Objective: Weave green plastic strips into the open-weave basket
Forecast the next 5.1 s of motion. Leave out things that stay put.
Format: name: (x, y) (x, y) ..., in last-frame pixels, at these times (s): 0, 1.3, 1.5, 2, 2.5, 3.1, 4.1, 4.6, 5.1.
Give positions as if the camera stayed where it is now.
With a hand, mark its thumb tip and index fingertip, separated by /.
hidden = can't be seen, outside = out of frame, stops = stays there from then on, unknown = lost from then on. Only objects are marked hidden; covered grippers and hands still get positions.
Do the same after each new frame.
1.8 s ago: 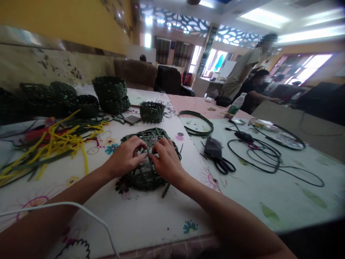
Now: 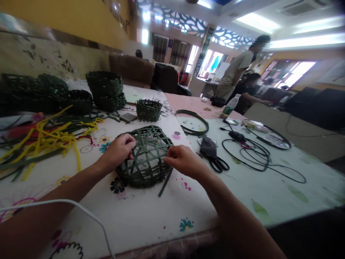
green plastic weaving strip: (157, 158) (158, 153) (158, 153) (156, 151) (155, 151) (154, 151) (156, 150) (155, 151) (151, 148)
left hand: (137, 143)/(135, 145) (135, 141)/(133, 143) (134, 141)/(132, 142) (134, 141)/(131, 142) (132, 142)/(130, 143) (134, 146)/(128, 149) (135, 147)/(126, 150) (134, 146)/(126, 150) (131, 143)/(126, 147)
right hand: (167, 159)/(171, 163) (166, 154)/(169, 161) (166, 153)/(169, 160) (164, 153)/(160, 150) (163, 152)/(158, 151) (164, 153)/(159, 152) (166, 153)/(162, 151) (164, 152)/(159, 153) (159, 148)/(158, 152)

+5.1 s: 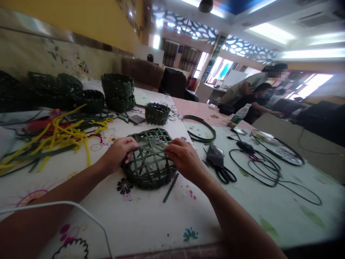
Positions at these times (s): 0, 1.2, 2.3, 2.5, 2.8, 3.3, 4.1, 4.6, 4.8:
green plastic weaving strip: (160, 153) (149, 147) (150, 150) (150, 152) (151, 155) (153, 153) (151, 152) stops
left hand: (140, 146)/(135, 149) (145, 151)/(142, 150) (151, 155)/(149, 155) (150, 154)/(149, 155) (148, 155)/(149, 155) (149, 154)/(148, 155) (147, 153)/(149, 151) (147, 152)/(148, 154) (147, 151)/(148, 154)
right hand: (167, 153)/(166, 157) (149, 138)/(155, 145) (149, 146)/(155, 150) (150, 151)/(157, 154) (154, 154)/(159, 157) (158, 153)/(162, 157) (150, 151)/(153, 155) (151, 150)/(153, 151) (150, 150)/(150, 150)

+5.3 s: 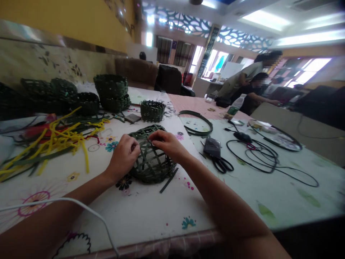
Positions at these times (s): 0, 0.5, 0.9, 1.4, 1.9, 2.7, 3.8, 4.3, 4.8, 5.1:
green plastic weaving strip: (148, 145) (157, 154) (168, 153) (170, 145) (170, 146) (168, 145) (161, 146) (160, 149) (159, 150) (137, 148)
left hand: (138, 145)/(138, 149) (137, 145)/(137, 148) (137, 145)/(136, 148) (138, 146)/(136, 149) (142, 145)/(136, 150) (142, 148)/(133, 149) (141, 146)/(132, 149) (137, 148)/(131, 151) stops
right hand: (154, 141)/(150, 140) (166, 174)/(165, 166) (175, 152)/(177, 157) (178, 144)/(177, 148) (178, 145)/(178, 149) (176, 144)/(179, 147) (168, 145)/(164, 149) (169, 149)/(164, 152) (166, 150)/(164, 153) (141, 149)/(141, 152)

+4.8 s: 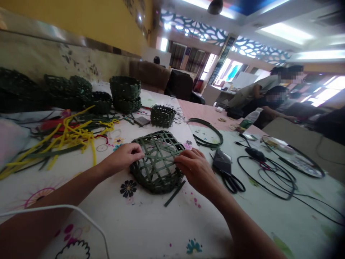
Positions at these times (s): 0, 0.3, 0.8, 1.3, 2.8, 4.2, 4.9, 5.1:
green plastic weaving strip: (169, 160) (146, 155) (146, 151) (144, 152) (143, 156) (158, 156) stops
left hand: (146, 155)/(140, 158) (144, 154)/(140, 159) (138, 153)/(145, 150) (138, 154)/(143, 153) (139, 159)/(138, 161) (139, 158)/(137, 160) (141, 158)/(138, 158) (140, 158)/(138, 154)
right hand: (176, 161)/(174, 164) (150, 157)/(150, 159) (150, 154)/(148, 157) (150, 153)/(146, 156) (151, 156)/(147, 159) (177, 157)/(174, 159) (172, 158)/(171, 163) (171, 158)/(171, 164)

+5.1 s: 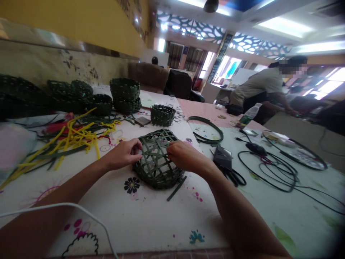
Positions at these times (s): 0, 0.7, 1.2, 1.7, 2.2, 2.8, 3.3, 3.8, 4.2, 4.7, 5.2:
green plastic weaving strip: (157, 154) (152, 152) (146, 148) hidden hidden (149, 153) (149, 152) (177, 160) (176, 161) (174, 164) (176, 166)
right hand: (172, 155)/(172, 161) (156, 154)/(157, 156) (155, 155)/(153, 155) (149, 153)/(150, 158) (141, 152)/(143, 156) (154, 152)/(156, 153) (159, 147)/(158, 146) (184, 161)/(185, 160) (183, 164)/(182, 166) (181, 163)/(181, 171) (178, 165)/(177, 171)

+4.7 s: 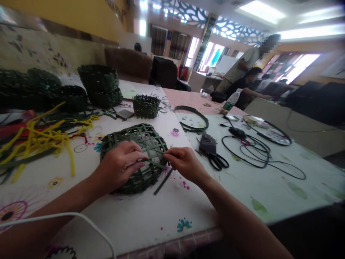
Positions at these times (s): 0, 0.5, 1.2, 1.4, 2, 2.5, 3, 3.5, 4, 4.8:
green plastic weaving strip: (157, 158) (160, 160) (160, 157) (160, 157) (159, 157) (162, 154) (164, 152) stops
left hand: (143, 159)/(147, 157) (161, 166)/(156, 164) (158, 158)/(149, 160) (157, 158)/(149, 159) (158, 161)/(148, 160) (158, 156)/(150, 158) (162, 150)/(153, 155) (162, 149)/(156, 153) (163, 149)/(160, 153) (163, 152)/(158, 154)
right hand: (164, 156)/(165, 164) (162, 158)/(162, 164) (162, 158)/(164, 164) (162, 158)/(164, 164) (162, 157)/(163, 164) (166, 152)/(168, 151) (166, 153)/(169, 151) (168, 152)/(168, 152) (169, 153)/(170, 154) (169, 152)/(170, 154)

